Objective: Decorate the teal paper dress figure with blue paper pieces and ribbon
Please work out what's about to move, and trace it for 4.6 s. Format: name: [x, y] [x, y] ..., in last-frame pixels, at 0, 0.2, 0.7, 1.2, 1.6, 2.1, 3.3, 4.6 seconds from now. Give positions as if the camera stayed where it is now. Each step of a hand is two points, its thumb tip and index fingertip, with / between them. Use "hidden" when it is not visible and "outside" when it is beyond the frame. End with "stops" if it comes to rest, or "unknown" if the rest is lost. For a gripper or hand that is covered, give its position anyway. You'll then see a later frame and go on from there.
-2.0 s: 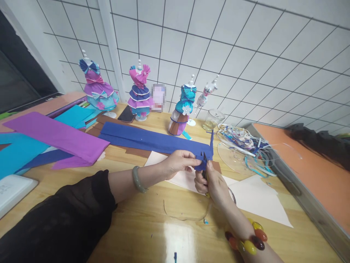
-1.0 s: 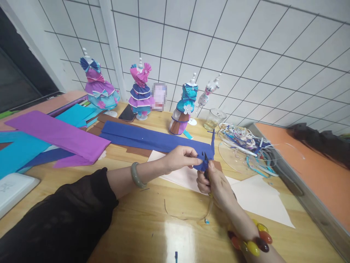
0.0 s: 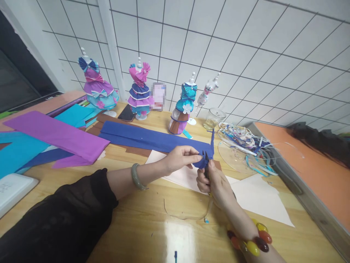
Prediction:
left hand: [204, 158]/[201, 159] [203, 157]/[199, 159] [203, 157]/[199, 159] [200, 157]/[197, 158] [201, 156]/[199, 155] [200, 161]/[195, 162] [198, 163]/[193, 163] [197, 161]/[194, 161]
right hand: [210, 162]/[206, 180] [209, 162]/[205, 181] [208, 162]/[206, 182] [205, 163]/[200, 177] stops

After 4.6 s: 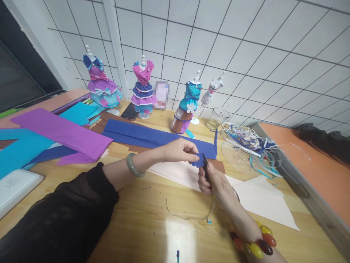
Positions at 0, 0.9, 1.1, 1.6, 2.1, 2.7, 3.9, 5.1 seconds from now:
small dark blue paper piece: [199, 161] [198, 157] [197, 156] [196, 154] [196, 153] [196, 154] [199, 151] [200, 153]
left hand: [200, 161]/[197, 161] [200, 158]/[198, 158] [200, 157]/[198, 157] [200, 156]/[198, 157] [199, 155]/[197, 157] [203, 151]/[198, 156] [202, 157]/[197, 159] [201, 159]/[197, 163]

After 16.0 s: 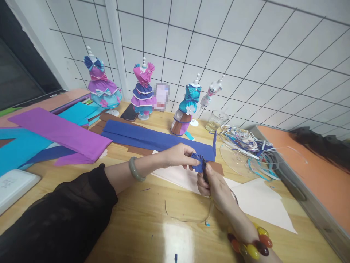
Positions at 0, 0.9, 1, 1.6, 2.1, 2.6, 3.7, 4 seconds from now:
left hand: [200, 164]/[197, 165] [200, 163]/[195, 164] [199, 163]/[196, 164] [200, 162]/[197, 163] [199, 161]/[197, 162] [200, 160]/[195, 161] [201, 156]/[194, 160] [201, 156]/[194, 160]

